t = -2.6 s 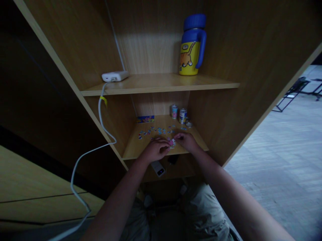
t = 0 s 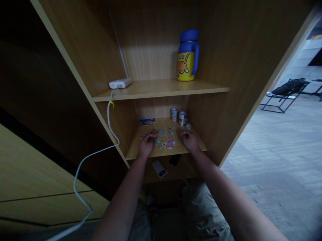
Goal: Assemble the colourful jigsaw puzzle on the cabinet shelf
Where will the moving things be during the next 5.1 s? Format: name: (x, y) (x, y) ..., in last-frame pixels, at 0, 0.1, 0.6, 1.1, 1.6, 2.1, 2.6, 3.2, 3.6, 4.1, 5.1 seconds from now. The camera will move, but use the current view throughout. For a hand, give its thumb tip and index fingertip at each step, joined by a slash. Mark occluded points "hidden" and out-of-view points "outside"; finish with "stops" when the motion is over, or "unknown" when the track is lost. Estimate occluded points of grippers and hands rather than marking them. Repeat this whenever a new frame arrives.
left hand: (153, 138)/(155, 137) (150, 139)/(152, 136) (155, 140)/(156, 140) (152, 137)/(152, 139) (140, 139)/(142, 139) (138, 145)/(144, 139) (147, 142)/(149, 142) (150, 143)/(148, 144) (149, 141)/(148, 144) (145, 140)/(147, 138) (147, 142)/(148, 143)

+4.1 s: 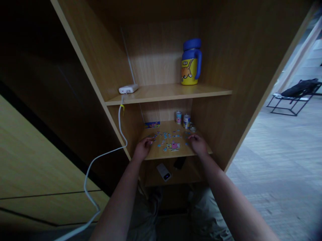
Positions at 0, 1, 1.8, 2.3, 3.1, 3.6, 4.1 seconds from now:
left hand: (151, 141)/(152, 140) (153, 144)/(153, 145) (157, 142)/(158, 138) (160, 136)/(159, 133) (157, 133)/(155, 134) (157, 134)/(155, 135) unknown

